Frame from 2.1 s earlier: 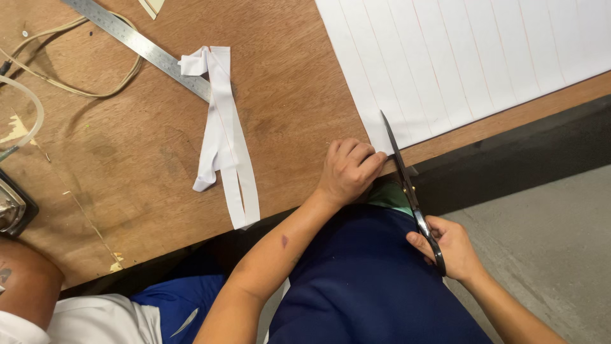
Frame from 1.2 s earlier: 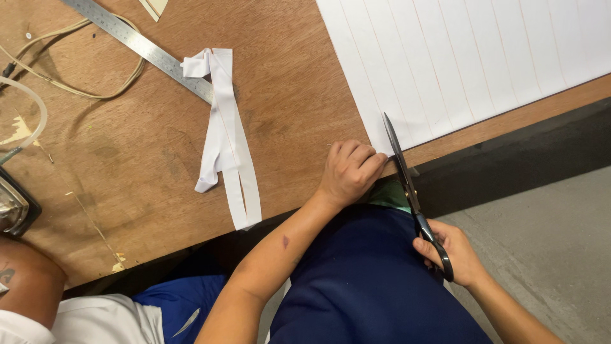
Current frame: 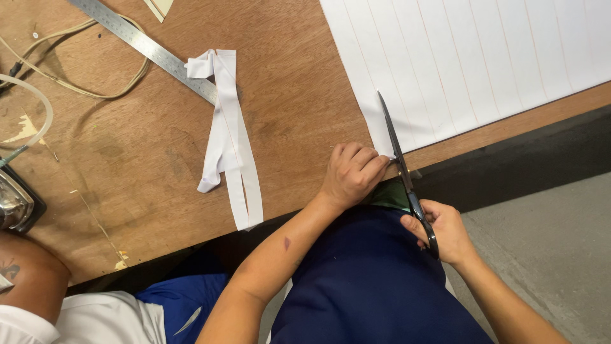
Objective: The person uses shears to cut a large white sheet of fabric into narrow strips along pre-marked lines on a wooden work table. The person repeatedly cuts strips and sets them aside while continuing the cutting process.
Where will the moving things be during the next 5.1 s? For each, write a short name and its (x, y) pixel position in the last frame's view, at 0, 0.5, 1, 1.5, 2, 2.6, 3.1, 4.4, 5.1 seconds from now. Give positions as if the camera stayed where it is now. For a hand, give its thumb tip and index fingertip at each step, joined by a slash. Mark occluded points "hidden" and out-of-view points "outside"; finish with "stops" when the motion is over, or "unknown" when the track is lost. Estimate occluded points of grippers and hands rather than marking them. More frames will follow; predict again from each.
large black shears: (405, 174) (405, 174) (407, 177) (399, 161) (396, 157) (396, 158) (395, 155) (389, 133) (389, 135)
left hand: (387, 163)/(385, 158) (387, 164)/(385, 158) (386, 167)/(382, 159) (370, 128)/(354, 77) (371, 128)/(354, 77) (372, 129)/(353, 79) stops
right hand: (401, 217)/(412, 226) (400, 216)/(414, 228) (408, 221)/(408, 220) (400, 204)/(404, 208) (394, 197)/(400, 204) (391, 199)/(405, 213) (392, 198)/(408, 212) (386, 175)/(403, 189) (386, 178)/(406, 192)

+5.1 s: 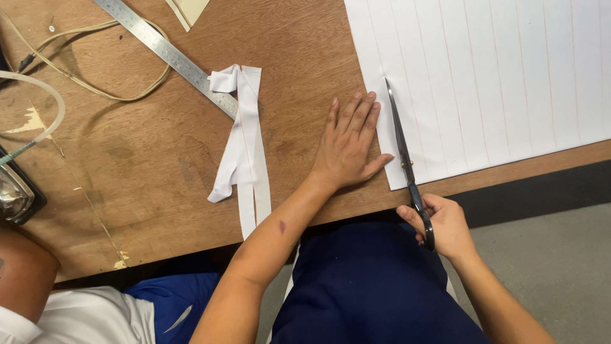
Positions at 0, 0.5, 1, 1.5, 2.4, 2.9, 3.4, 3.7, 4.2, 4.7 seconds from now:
large black shears: (407, 164) (403, 154) (402, 152) (401, 154) (397, 138) (398, 136) (397, 136) (398, 129) (392, 114) (391, 112)
left hand: (392, 157)/(374, 105) (391, 160)/(374, 108) (390, 161)/(374, 109) (390, 161)/(373, 110) (374, 90)/(359, 37) (373, 90)/(358, 37) (373, 88)/(357, 36) (373, 89)/(353, 34) stops
right hand: (399, 208)/(417, 223) (401, 194)/(406, 206) (396, 192)/(400, 201) (394, 195)/(408, 210) (394, 178)/(401, 190) (390, 177)/(408, 195) (392, 177)/(411, 195) (396, 169)/(400, 180) (387, 153)/(397, 170) (384, 153)/(396, 168)

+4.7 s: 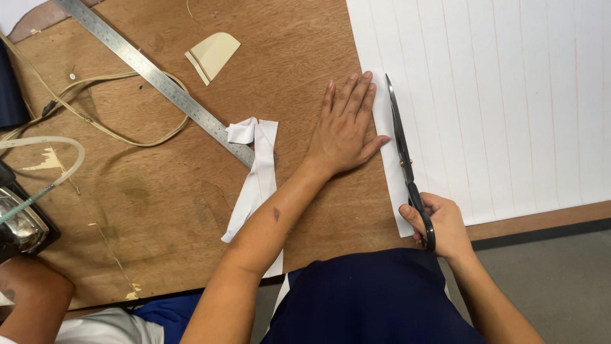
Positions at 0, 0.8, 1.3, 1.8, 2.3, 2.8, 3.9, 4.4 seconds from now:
large black shears: (406, 163) (404, 150) (402, 144) (402, 144) (400, 138) (397, 124) (394, 127) (389, 110)
left hand: (389, 139)/(370, 86) (390, 139)/(371, 84) (390, 139)/(370, 85) (390, 139)/(370, 85) (390, 140)/(369, 86) (390, 141)/(370, 85) (368, 71)/(352, 17) (362, 47)/(351, 4)
right hand: (398, 206)/(407, 218) (399, 191)/(404, 204) (395, 188)/(403, 200) (391, 189)/(405, 203) (395, 179)/(402, 194) (389, 166)/(397, 183) (389, 169)/(398, 185) (383, 152)/(394, 172)

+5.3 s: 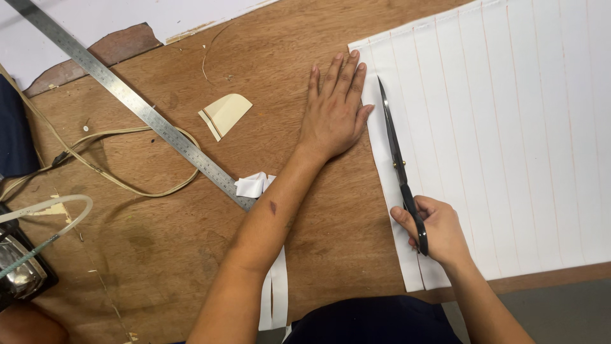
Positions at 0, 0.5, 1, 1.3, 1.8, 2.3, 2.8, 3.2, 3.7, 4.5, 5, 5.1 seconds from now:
large black shears: (399, 165) (397, 147) (395, 143) (394, 144) (395, 135) (391, 129) (391, 131) (431, 177) (572, 238) (533, 262) (488, 313) (481, 309)
narrow white fabric strip: (387, 172) (387, 172) (387, 172) (387, 172) (387, 172) (387, 172) (387, 172) (386, 173) (347, 200) (265, 210) (239, 199) (239, 199)
left hand: (372, 106)/(361, 66) (373, 106)/(360, 64) (373, 105)/(360, 63) (373, 107)/(360, 64) (374, 106)/(361, 64) (373, 107)/(360, 66) (371, 108)/(359, 65) (362, 107)/(356, 87) (266, 228)/(278, 218) (273, 206)/(251, 191) (432, 269)/(438, 260) (433, 267)/(440, 258)
right hand: (390, 208)/(408, 226) (392, 190)/(402, 207) (389, 185)/(398, 202) (385, 188)/(403, 208) (389, 176)/(399, 195) (382, 169)/(393, 189) (380, 173)/(399, 194) (434, 243)/(431, 239) (545, 269)/(525, 267) (506, 302)/(500, 299) outside outside

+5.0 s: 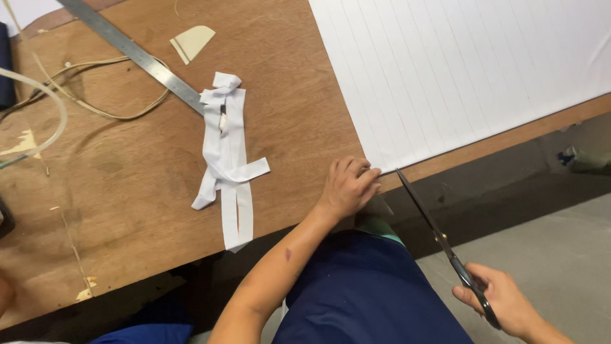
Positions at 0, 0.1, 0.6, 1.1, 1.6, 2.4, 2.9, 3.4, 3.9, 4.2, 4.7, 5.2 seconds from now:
large black shears: (442, 240) (438, 242) (408, 223) (409, 224) (410, 225) (411, 228) (411, 230) (404, 213) (403, 212) (402, 214) (403, 216) (400, 202)
left hand: (378, 185)/(379, 170) (378, 184)/(380, 170) (380, 180)/(381, 169) (382, 174)/(380, 167) (381, 173)/(381, 169) (380, 173)/(380, 168) (381, 174)/(380, 170) stops
right hand: (450, 286)/(469, 290) (445, 289)/(473, 297) (411, 266)/(411, 264) (409, 266)/(417, 272) (409, 266)/(421, 278) (409, 269)/(432, 282) (414, 272)/(419, 276) (410, 253)/(417, 262) (405, 250)/(415, 261) (402, 251)/(413, 263) (401, 253)/(414, 266) (404, 241)/(408, 248)

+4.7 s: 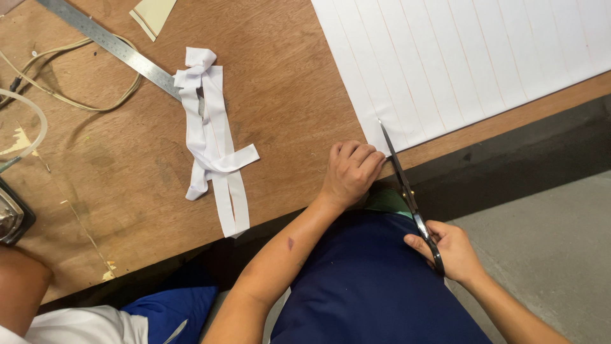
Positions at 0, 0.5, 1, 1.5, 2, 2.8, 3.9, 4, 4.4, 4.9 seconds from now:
large black shears: (409, 196) (406, 181) (402, 174) (400, 174) (400, 174) (391, 157) (390, 156) (390, 157) (386, 141) (381, 133)
left hand: (383, 159)/(381, 155) (383, 160)/(382, 155) (384, 159)/(381, 154) (384, 160)/(381, 155) (383, 162)/(380, 157) (363, 122)/(343, 73) stops
right hand: (406, 237)/(420, 249) (409, 225)/(415, 231) (402, 213)/(404, 217) (398, 214)/(408, 226) (398, 213)/(410, 226) (389, 195)/(399, 205) (387, 195)/(406, 211) (387, 197)/(406, 212) (387, 179)/(390, 184) (379, 171)/(395, 185)

